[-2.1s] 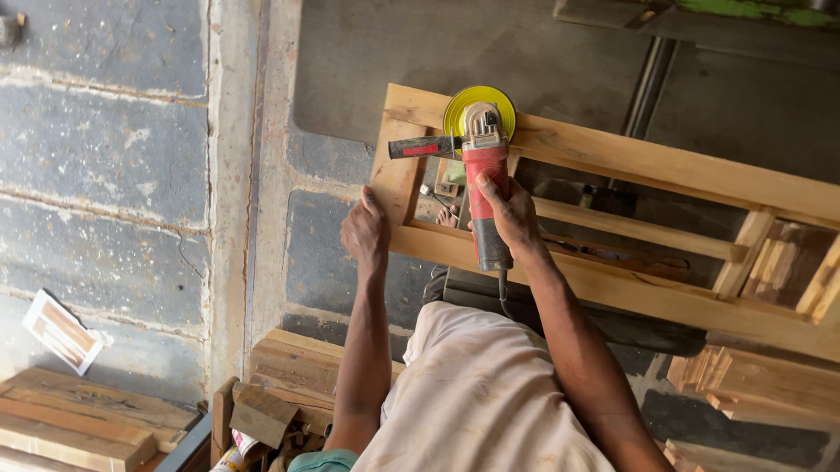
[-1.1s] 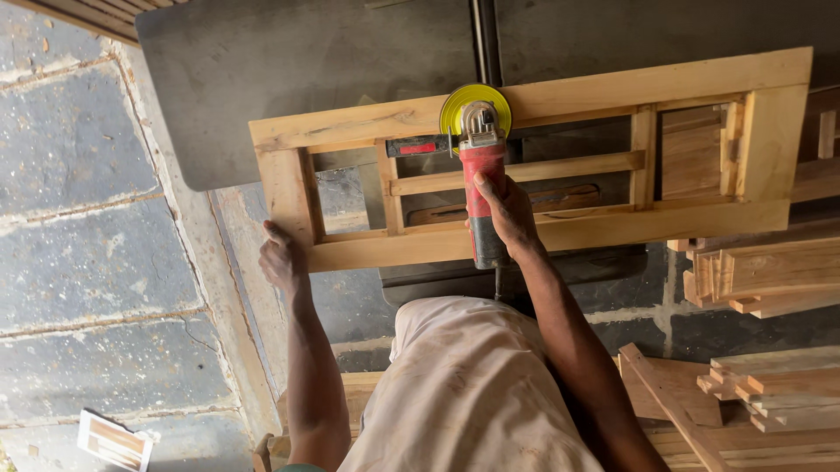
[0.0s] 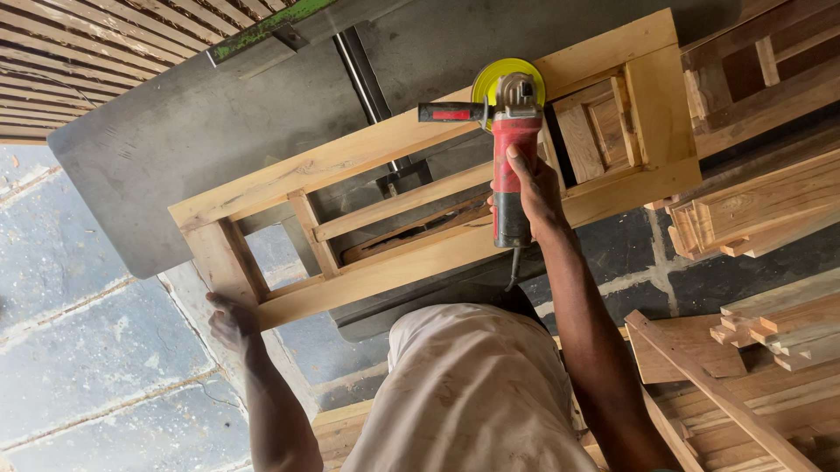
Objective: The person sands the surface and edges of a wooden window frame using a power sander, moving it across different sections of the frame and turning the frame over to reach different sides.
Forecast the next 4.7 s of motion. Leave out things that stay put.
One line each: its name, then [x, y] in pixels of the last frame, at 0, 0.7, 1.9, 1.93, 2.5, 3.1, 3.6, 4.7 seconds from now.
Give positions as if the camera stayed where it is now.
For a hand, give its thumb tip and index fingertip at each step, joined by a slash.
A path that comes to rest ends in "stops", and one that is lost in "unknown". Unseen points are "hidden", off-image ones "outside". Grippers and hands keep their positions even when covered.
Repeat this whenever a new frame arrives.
red angle grinder with yellow sanding disc: [514, 144] [587, 110] [650, 144] [655, 150] [670, 198] [656, 257] [655, 334] [291, 293]
left hand: [204, 294]/[233, 306] [201, 295]/[231, 314] [194, 297]/[232, 328] [194, 296]/[233, 327] [207, 291]/[246, 323] [202, 299]/[231, 323] [390, 289]/[364, 265] [258, 315]/[247, 325]
right hand: [513, 147]/[503, 168] [590, 109]/[567, 130] [660, 139]/[623, 158] [663, 145]/[625, 164] [682, 196]/[643, 206] [673, 260]/[639, 266] [655, 347]/[637, 332] [288, 295]/[305, 296]

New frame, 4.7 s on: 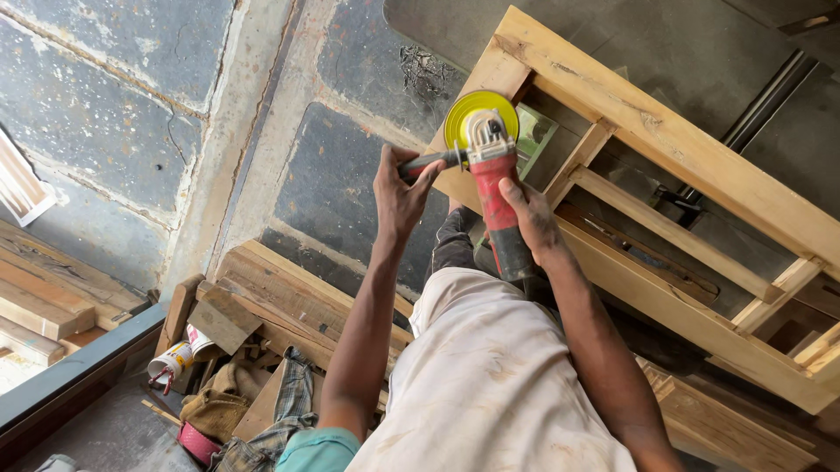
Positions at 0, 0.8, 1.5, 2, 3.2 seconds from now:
red angle grinder with yellow sanding disc: [495, 180] [484, 245] [457, 201] [538, 263] [776, 416]
left hand: [442, 163]/[411, 157] [433, 236]/[406, 234] [406, 200]/[389, 190] [495, 249]/[484, 234] [776, 385]/[772, 363]
right hand: [506, 182]/[490, 192] [494, 246]/[488, 260] [465, 205]/[467, 215] [548, 266]/[536, 267] [789, 425]/[735, 408]

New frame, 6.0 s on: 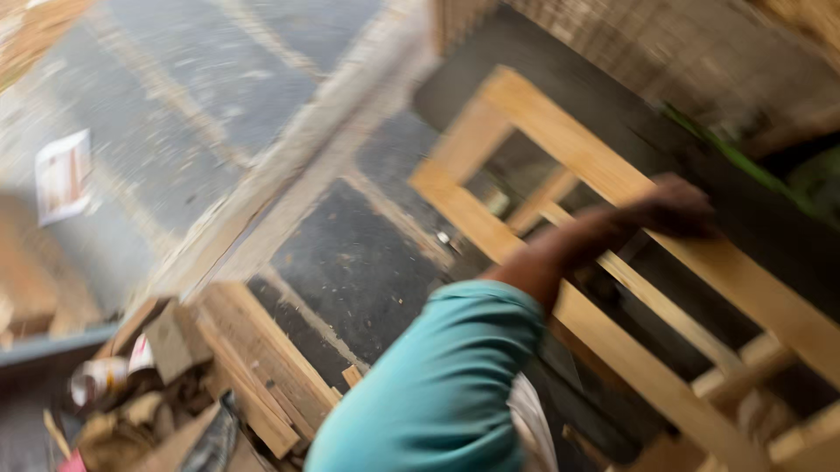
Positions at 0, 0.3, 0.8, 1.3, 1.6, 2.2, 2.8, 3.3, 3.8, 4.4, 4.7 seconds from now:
red angle grinder with yellow sanding disc: hidden outside outside [678, 418] [553, 290] [466, 198] [511, 121] [493, 161] [499, 165] [443, 223] [429, 242]
light wooden window frame: [650, 288] [674, 279] [687, 281] [679, 257] [640, 229] stops
left hand: [709, 258]/[730, 210] [688, 245]/[740, 199] [504, 156]/[481, 129] [438, 148]/[444, 144] [417, 181]/[430, 175] [422, 188]/[411, 178] [475, 103]/[467, 94] [457, 141]/[449, 134] [461, 141]/[454, 133] [404, 205]/[398, 198] [388, 230]/[381, 225]
right hand: outside outside outside [662, 427]/[652, 405] [556, 294]/[547, 298] [467, 199]/[472, 217] [513, 114]/[505, 140] [497, 153]/[492, 179] [500, 160]/[496, 184] [443, 219]/[445, 240] [429, 240]/[436, 259]

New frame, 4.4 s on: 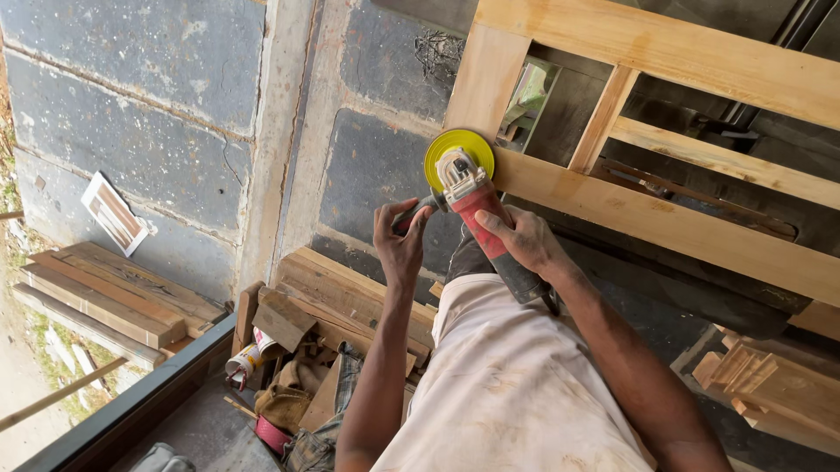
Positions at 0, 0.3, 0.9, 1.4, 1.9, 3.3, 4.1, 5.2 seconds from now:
red angle grinder with yellow sanding disc: [480, 212] [472, 239] [508, 183] [494, 183] [475, 224] [615, 101] [516, 155] [528, 232]
left hand: [428, 210]/[415, 202] [421, 244]/[409, 238] [454, 178]/[439, 169] [439, 178]/[426, 172] [425, 228]/[412, 220] [576, 63]/[560, 42] [466, 139]/[449, 127] [481, 219]/[464, 207]
right hand: [482, 215]/[486, 226] [476, 244]/[484, 250] [520, 183]/[511, 202] [503, 181]/[502, 197] [485, 223]/[492, 236] [626, 105]/[601, 131] [523, 160]/[514, 175] [534, 237]/[533, 236]

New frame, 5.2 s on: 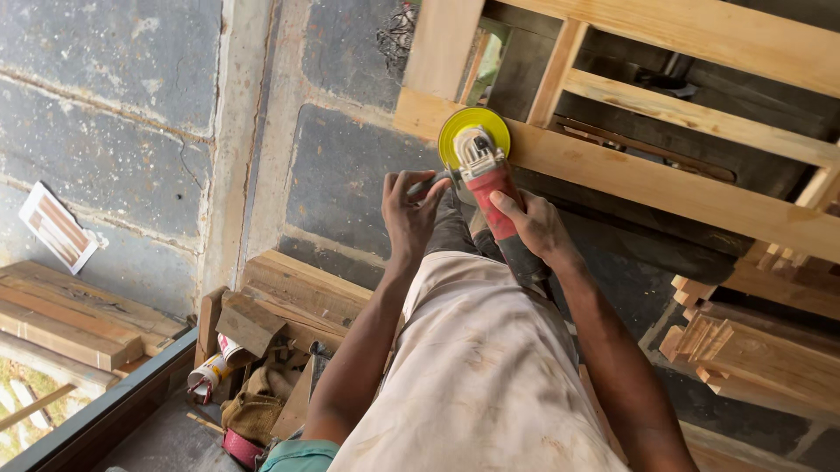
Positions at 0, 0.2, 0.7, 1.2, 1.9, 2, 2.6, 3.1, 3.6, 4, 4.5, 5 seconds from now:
red angle grinder with yellow sanding disc: [492, 193] [533, 206] [603, 239] [438, 171] [529, 216] [552, 228] [690, 260] [766, 297] [822, 304] outside outside outside
left hand: [447, 182]/[430, 173] [493, 192]/[473, 181] [569, 209]/[548, 194] [384, 176]/[366, 165] [486, 203]/[468, 191] [511, 211]/[492, 198] [664, 233]/[646, 217] [762, 258]/[746, 237] [822, 261]/[815, 240] outside outside outside
right hand: [498, 195]/[498, 201] [541, 211]/[530, 223] [607, 240]/[583, 250] [447, 173]/[454, 186] [542, 215]/[532, 221] [566, 226]/[552, 233] [710, 263]/[661, 270] [785, 298]/[725, 302] outside/[773, 313] outside/[818, 313] outside outside

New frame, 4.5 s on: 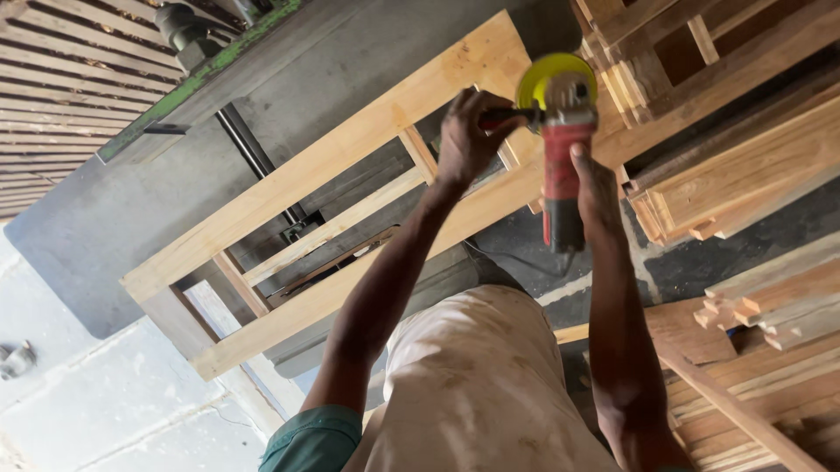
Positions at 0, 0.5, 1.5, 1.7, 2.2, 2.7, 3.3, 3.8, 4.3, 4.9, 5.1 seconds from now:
red angle grinder with yellow sanding disc: [564, 148] [516, 114] [575, 240] [585, 262] [550, 194] [514, 115] [537, 215] [569, 253] [540, 122] [564, 182] [581, 229]
left hand: [519, 122]/[505, 107] [464, 94]/[450, 83] [538, 214]/[527, 201] [548, 233]/[538, 218] [511, 169]/[500, 157] [469, 93]/[455, 88] [496, 197]/[482, 188] [533, 226]/[520, 212] [501, 93]/[485, 86] [525, 158]/[510, 146] [545, 202]/[532, 187]
right hand: [579, 144]/[556, 169] [523, 102]/[514, 135] [589, 237]/[564, 256] [600, 264]/[574, 275] [559, 190]/[544, 212] [520, 104]/[514, 138] [547, 211]/[535, 231] [579, 247]/[560, 262] [550, 112]/[535, 142] [575, 179]/[558, 202] [592, 227]/[571, 246]

